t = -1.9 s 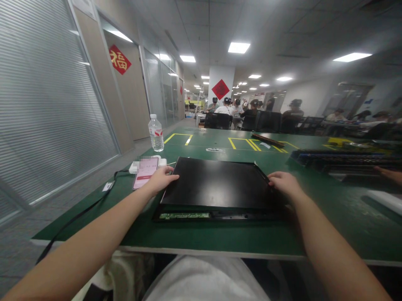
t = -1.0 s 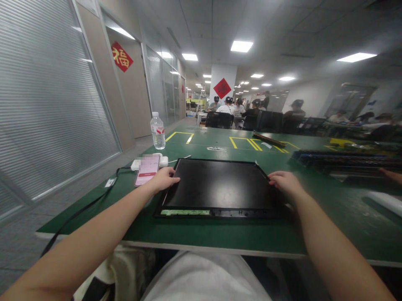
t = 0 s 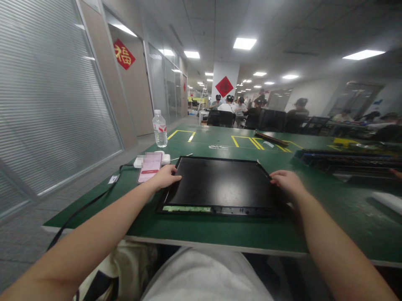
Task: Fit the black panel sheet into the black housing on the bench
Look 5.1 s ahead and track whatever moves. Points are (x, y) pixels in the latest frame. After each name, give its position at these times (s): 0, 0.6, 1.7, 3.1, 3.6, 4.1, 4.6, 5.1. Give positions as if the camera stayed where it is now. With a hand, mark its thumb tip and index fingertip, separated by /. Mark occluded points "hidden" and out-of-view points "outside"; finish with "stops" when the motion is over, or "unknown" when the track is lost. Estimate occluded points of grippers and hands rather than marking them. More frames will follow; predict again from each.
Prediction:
left hand: (183, 179)/(179, 176) (183, 179)/(180, 177) (181, 203)/(193, 183) (183, 184)/(187, 174) (174, 179)/(185, 172) stops
right hand: (273, 178)/(269, 177) (273, 179)/(270, 178) (268, 180)/(260, 174) (269, 178)/(263, 176) (275, 185)/(266, 181) stops

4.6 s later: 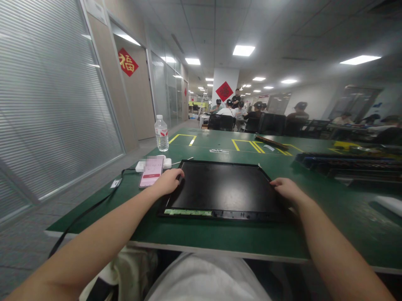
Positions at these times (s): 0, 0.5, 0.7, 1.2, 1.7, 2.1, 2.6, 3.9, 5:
left hand: (175, 181)/(184, 178) (174, 179)/(185, 176) (174, 179)/(184, 177) (174, 180)/(183, 178) (174, 179)/(182, 173) (175, 178)/(183, 168) (178, 172)/(178, 163) (186, 178)/(186, 174) (188, 170)/(187, 164)

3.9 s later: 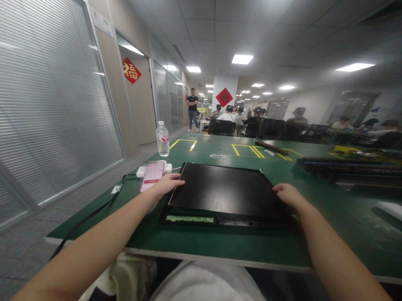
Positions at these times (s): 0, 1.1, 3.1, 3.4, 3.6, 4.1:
black panel sheet: (222, 189) (222, 184) (299, 187) (299, 189) (289, 180) (281, 178)
left hand: (186, 184)/(187, 180) (188, 175)/(187, 169) (191, 194)/(192, 187) stops
right hand: (278, 196)/(271, 192) (273, 190)/(270, 187) (317, 179)/(331, 180) (318, 179)/(331, 181) (309, 181)/(316, 180) (298, 187)/(305, 184)

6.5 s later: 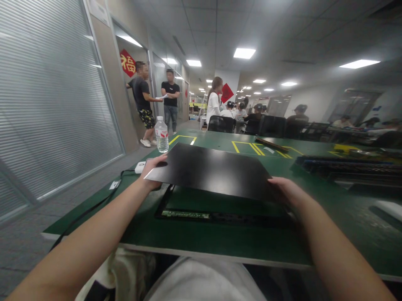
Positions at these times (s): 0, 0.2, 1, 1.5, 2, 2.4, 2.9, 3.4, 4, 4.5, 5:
black panel sheet: (215, 171) (213, 172) (216, 175) (217, 178) (218, 180) (220, 181) (220, 183) stops
left hand: (169, 158)/(174, 152) (169, 158)/(175, 150) (175, 164)/(178, 155) (177, 167)/(179, 157) (178, 171)/(177, 162) (180, 173)/(179, 164) (182, 175)/(181, 167) (183, 175)/(182, 168) (184, 176)/(186, 168) stops
right hand: (267, 183)/(263, 179) (265, 186)/(260, 183) (273, 183)/(270, 178) (273, 184)/(273, 179) (275, 183)/(273, 180) (276, 183)/(274, 180) (277, 184)/(275, 180) (277, 185)/(275, 180) (277, 185)/(273, 182) (274, 186)/(270, 186) (275, 186)/(272, 187)

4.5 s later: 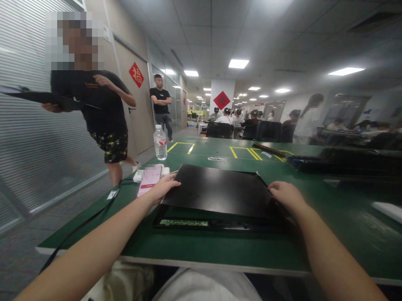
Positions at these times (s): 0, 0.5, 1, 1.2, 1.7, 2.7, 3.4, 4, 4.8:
left hand: (184, 185)/(186, 176) (184, 185)/(185, 176) (184, 184)/(185, 176) (184, 185)/(184, 176) (184, 185)/(184, 177) (184, 181)/(183, 175) (185, 185)/(183, 180) (182, 191)/(180, 188) (182, 192)/(180, 188)

